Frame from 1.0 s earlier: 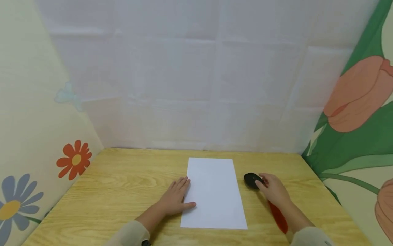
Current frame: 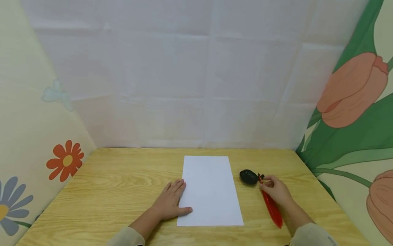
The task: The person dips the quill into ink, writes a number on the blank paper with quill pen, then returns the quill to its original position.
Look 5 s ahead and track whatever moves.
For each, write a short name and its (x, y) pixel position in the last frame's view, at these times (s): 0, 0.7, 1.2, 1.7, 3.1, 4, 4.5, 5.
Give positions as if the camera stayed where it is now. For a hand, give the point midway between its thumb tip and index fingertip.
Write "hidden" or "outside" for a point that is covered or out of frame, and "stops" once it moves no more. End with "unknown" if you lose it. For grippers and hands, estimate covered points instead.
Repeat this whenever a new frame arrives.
red feather quill pen: (269, 201) (269, 201) (268, 199) (262, 198) (255, 193) (258, 177) (271, 176) (278, 179)
right hand: (255, 182) (255, 182) (255, 180) (252, 178) (252, 175) (251, 171) stops

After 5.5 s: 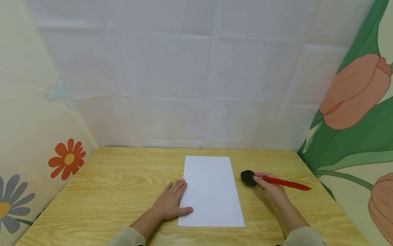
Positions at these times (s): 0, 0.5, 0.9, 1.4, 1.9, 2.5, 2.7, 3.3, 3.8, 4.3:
red feather quill pen: (281, 182) (281, 182) (279, 178) (272, 176) (274, 177) (259, 177) (253, 176) (242, 173) (238, 169) (236, 167)
right hand: (247, 176) (248, 177) (247, 177) (245, 180) (244, 178) (229, 173) (223, 172) (215, 170) (213, 167) (213, 167)

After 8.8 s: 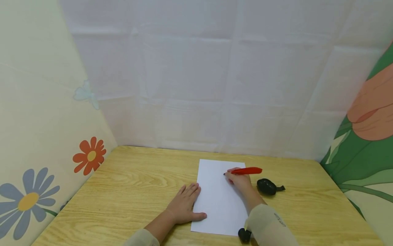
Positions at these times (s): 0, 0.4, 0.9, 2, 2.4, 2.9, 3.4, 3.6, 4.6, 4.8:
red feather quill pen: (243, 172) (242, 171) (241, 172) (239, 173) (238, 173) (237, 174) stops
right hand: (221, 173) (219, 173) (218, 174) (215, 175) (215, 176) (214, 176) (213, 177) (213, 178) stops

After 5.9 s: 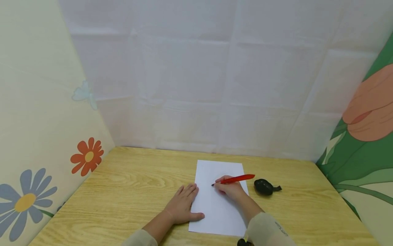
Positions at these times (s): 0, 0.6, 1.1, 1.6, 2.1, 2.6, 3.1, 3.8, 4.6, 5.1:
red feather quill pen: (233, 180) (234, 181) (234, 182) (234, 183) (235, 184) (235, 185) (236, 186) (237, 187) (238, 189) (239, 190)
right hand: (208, 183) (208, 185) (208, 187) (208, 188) (208, 190) (208, 191) (209, 192) (209, 194) (211, 196) (212, 198)

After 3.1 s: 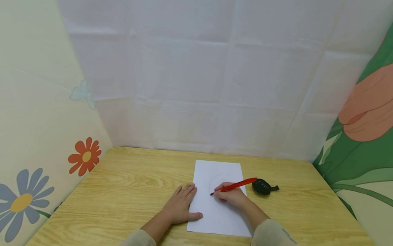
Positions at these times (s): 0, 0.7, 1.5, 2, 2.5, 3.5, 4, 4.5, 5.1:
red feather quill pen: (234, 186) (235, 187) (236, 188) (237, 190) (238, 191) (241, 192) (242, 193) (244, 194) (246, 195)
right hand: (207, 192) (208, 194) (209, 196) (210, 197) (211, 198) (213, 200) (214, 202) (216, 202) (218, 202)

